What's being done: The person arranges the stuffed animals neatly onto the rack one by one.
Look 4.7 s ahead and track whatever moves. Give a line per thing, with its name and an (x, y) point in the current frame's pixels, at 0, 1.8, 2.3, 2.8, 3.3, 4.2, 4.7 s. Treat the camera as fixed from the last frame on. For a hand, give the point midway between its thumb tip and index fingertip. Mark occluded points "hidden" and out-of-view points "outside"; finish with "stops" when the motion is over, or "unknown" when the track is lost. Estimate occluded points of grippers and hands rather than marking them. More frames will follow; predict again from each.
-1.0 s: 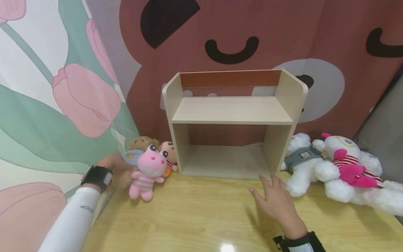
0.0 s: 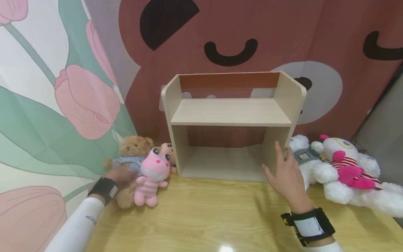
brown teddy bear in blue hoodie: (130, 167) (134, 165) (133, 166) (125, 158) (108, 137) (208, 177) (207, 158)
left hand: (127, 166) (132, 165) (132, 166) (127, 154) (111, 133) (208, 172) (207, 154)
right hand: (273, 155) (278, 121) stops

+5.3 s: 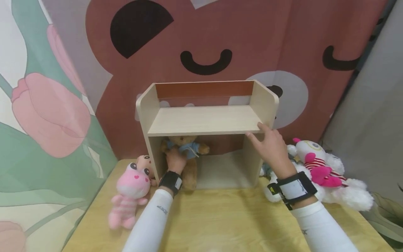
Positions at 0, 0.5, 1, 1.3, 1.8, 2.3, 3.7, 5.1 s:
left hand: (185, 151) (177, 145) (180, 154) (181, 155) (185, 159) (195, 172) (193, 171) (191, 176)

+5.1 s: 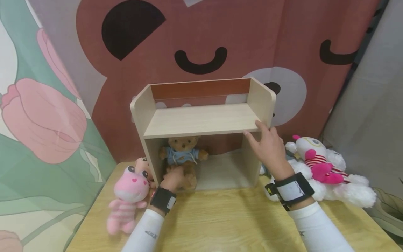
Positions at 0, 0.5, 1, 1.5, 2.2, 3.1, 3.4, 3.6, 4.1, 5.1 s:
white teddy bear in grey-green shirt: (268, 173) (268, 173) (268, 173) (268, 173) (268, 173) (268, 173) (268, 173) (268, 173) (270, 165) (277, 168)
left hand: (190, 178) (188, 177) (176, 161) (161, 139) stops
right hand: (254, 126) (254, 127) (254, 133) (261, 138) (311, 160) (319, 159) (311, 157) (293, 158) (278, 167) (289, 164)

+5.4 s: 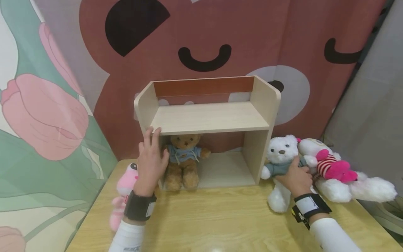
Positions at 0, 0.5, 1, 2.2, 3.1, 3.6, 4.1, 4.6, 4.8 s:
white teddy bear in grey-green shirt: (283, 169) (283, 177) (260, 185) (225, 149) (219, 148) (214, 148) stops
left hand: (164, 140) (164, 140) (164, 140) (164, 140) (188, 184) (193, 186) (192, 187) (193, 187) (196, 190)
right hand: (291, 167) (288, 178) (269, 184) (233, 145) (224, 146) (218, 146) stops

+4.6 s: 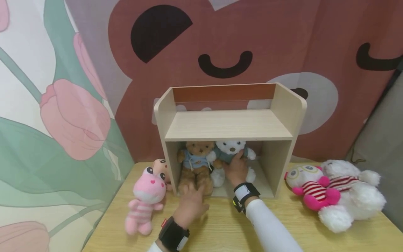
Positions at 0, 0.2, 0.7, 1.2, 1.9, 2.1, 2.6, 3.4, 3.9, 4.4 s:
left hand: (209, 195) (211, 198) (208, 196) (211, 199) (210, 201) (210, 201) (210, 201) (213, 199) (214, 200) (192, 152)
right hand: (235, 155) (234, 155) (233, 156) (233, 156) (234, 156) (235, 156) (236, 158) (236, 164) (236, 164) (241, 168)

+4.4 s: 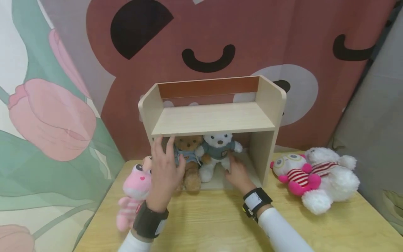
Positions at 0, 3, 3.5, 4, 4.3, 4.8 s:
white teddy bear in striped sweater: (328, 176) hidden (335, 182) (350, 179) (354, 168) (297, 168)
left hand: (179, 147) (174, 141) stops

